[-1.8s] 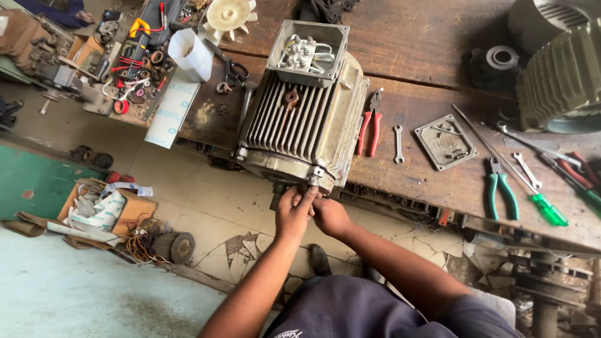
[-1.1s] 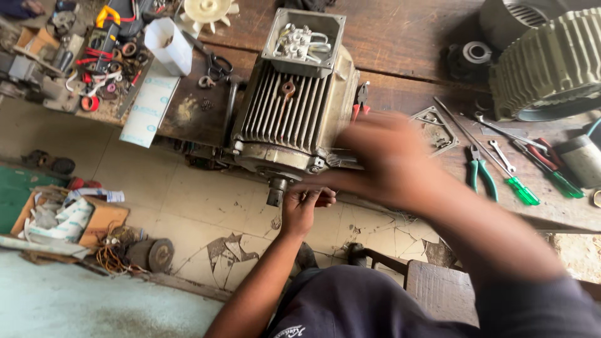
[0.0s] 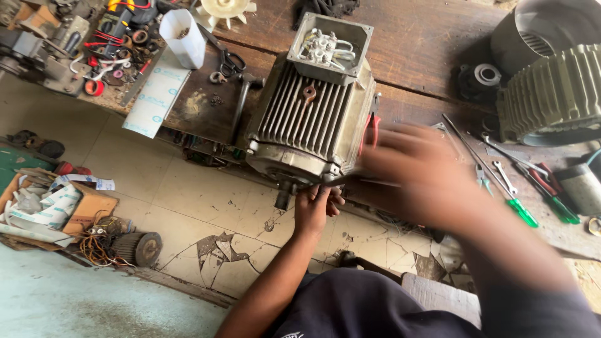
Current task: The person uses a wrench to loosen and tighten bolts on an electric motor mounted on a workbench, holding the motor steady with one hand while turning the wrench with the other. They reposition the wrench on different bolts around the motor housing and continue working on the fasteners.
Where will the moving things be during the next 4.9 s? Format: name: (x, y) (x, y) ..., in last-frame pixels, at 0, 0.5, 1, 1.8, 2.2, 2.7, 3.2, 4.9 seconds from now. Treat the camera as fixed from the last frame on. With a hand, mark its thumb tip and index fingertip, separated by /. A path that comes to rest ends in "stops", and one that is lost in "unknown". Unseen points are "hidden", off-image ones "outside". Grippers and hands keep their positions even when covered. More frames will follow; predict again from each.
long offset ring wrench: (362, 181) (315, 219) (393, 216) hidden hidden (324, 219) (385, 224) (359, 218)
left hand: (327, 183)/(335, 191) (317, 188)/(326, 197) (314, 204)/(327, 202) (321, 192)/(330, 201) (309, 194)/(320, 191) (317, 192)/(325, 203) (321, 219)/(328, 215) (316, 196)/(321, 209)
right hand: (352, 188)/(359, 162) (308, 220)/(310, 212) (438, 234)/(443, 222) (194, 160)/(190, 156) (256, 197)/(271, 184) (319, 230)/(319, 213) (444, 243)/(446, 235) (391, 233)/(386, 225)

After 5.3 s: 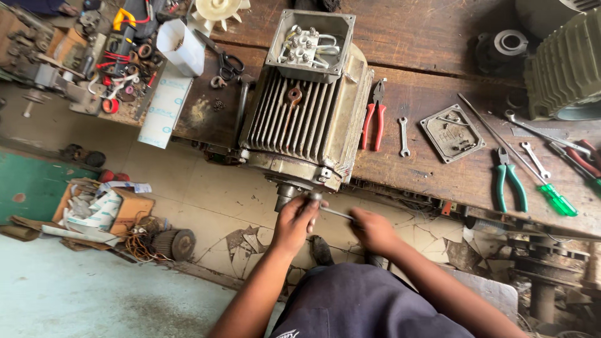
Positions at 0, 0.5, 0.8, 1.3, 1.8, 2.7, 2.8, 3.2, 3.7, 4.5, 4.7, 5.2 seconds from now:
long offset ring wrench: (342, 215) (373, 182) (363, 190) (351, 200) (342, 208) hidden hidden hidden hidden (397, 173) (384, 203) (379, 217)
left hand: (315, 203)/(322, 206) (323, 191)/(337, 196) (329, 186)/(335, 193) (331, 186)/(336, 192) (324, 188)/(331, 195) (326, 189)/(338, 197) (328, 187)/(336, 193) (333, 190)/(338, 191) (326, 188)/(331, 192) (324, 181)/(335, 193) (322, 181)/(330, 193) (325, 200)/(331, 204)
right hand: (351, 226)/(352, 218) (388, 205)/(389, 183) (213, 169)/(225, 167) (255, 190)/(256, 176) (343, 220)/(345, 213) (297, 182)/(292, 167) (243, 176)/(247, 170) (190, 204)/(184, 196) (187, 178)/(186, 175) (424, 194)/(426, 176) (418, 224)/(421, 209) (412, 238)/(415, 226)

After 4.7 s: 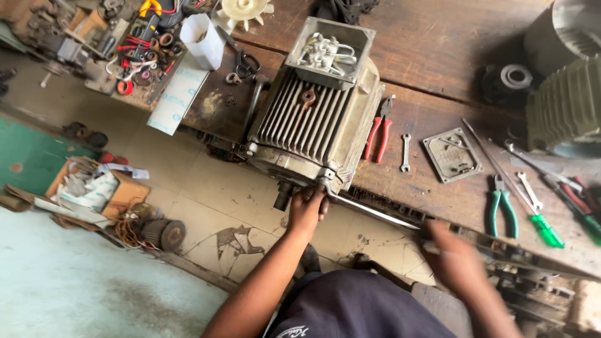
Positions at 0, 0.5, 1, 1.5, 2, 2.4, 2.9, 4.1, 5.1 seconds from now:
long offset ring wrench: (380, 215) (374, 228) (324, 183) (339, 197) (350, 207) (357, 213) (350, 217) (296, 222) (304, 204)
left hand: (323, 187)/(329, 199) (324, 205)/(329, 209) (327, 188)/(340, 194) (338, 185)/(350, 198) (331, 184)/(342, 196) (319, 188)/(334, 215) (310, 196)/(316, 203) (297, 203)/(297, 201) (291, 197)/(291, 189)
right hand: (412, 239)/(416, 226) (404, 253)/(408, 241) (312, 181)/(319, 165) (212, 167)/(206, 159) (359, 203)/(353, 188) (375, 234)/(384, 233) (362, 238)/(370, 228) (289, 226)/(301, 219) (307, 205)/(315, 202)

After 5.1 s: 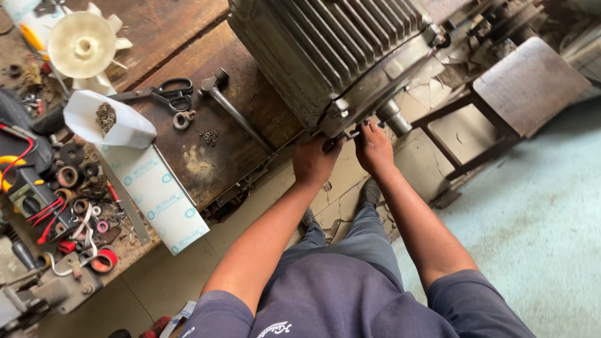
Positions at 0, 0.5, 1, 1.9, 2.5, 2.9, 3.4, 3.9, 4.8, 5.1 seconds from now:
long offset ring wrench: (355, 134) (312, 172) (320, 175) (381, 121) (296, 181) (359, 151) (375, 122) (374, 123) (311, 171) (326, 159)
left hand: (344, 140)/(333, 138) (324, 174)/(310, 161) (299, 205)/(286, 181) (333, 154)/(322, 145) (267, 178)/(255, 164) (286, 191)/(277, 177) (336, 147)/(326, 142) (335, 149)/(326, 142) (330, 146)/(333, 127) (331, 131)/(355, 109)
right hand: (355, 134)/(357, 124) (311, 155)/(304, 156) (328, 165)/(319, 171) (372, 125)/(371, 111) (311, 166)/(299, 174) (350, 157)/(356, 152) (365, 127)/(363, 115) (365, 123)/(364, 113) (317, 159)/(298, 167) (328, 163)/(331, 155)

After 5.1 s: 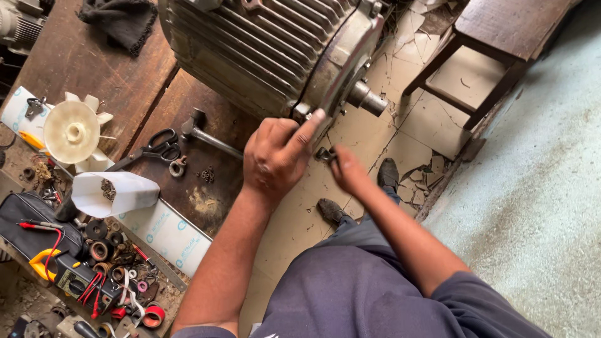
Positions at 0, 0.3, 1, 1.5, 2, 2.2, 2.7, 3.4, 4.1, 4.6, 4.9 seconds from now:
long offset ring wrench: (328, 156) (364, 103) (335, 130) (300, 180) (367, 115) (364, 104) (362, 100) (303, 175) (354, 136) (365, 96) (358, 107)
left hand: (308, 136)/(320, 109) (312, 128)/(312, 98) (315, 128)/(312, 100) (312, 127)/(312, 99) stops
right hand: (330, 159)/(331, 150) (350, 117)/(348, 102) (328, 134)/(329, 119) (315, 157)/(293, 173) (354, 128)/(361, 121) (352, 120)/(352, 107) (349, 117)/(348, 103) (311, 156)/(302, 170) (345, 146)/(353, 136) (348, 116)/(351, 107) (346, 127)/(350, 112)

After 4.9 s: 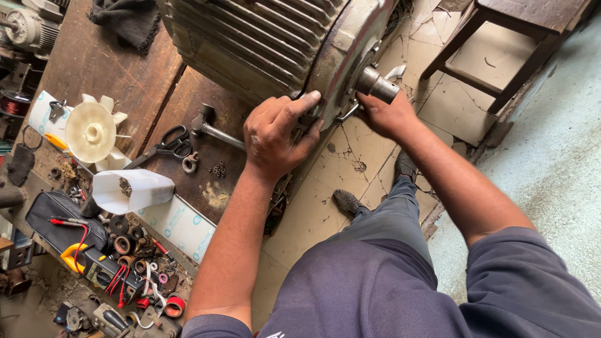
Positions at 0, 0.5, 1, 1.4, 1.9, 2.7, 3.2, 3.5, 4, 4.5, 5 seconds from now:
long offset ring wrench: (370, 96) (313, 175) (377, 88) (379, 81) (345, 127) (375, 101) (377, 86) (347, 123) (334, 175) (375, 92) (312, 167)
right hand: (358, 118)/(361, 102) (326, 163)/(305, 176) (366, 110)/(370, 97) (367, 98)/(369, 89) (349, 145)/(339, 130) (367, 119)/(370, 111) (363, 105)/(371, 86) (344, 134)/(348, 124) (333, 174)/(330, 171) (358, 114)/(365, 100) (320, 155)/(307, 150)

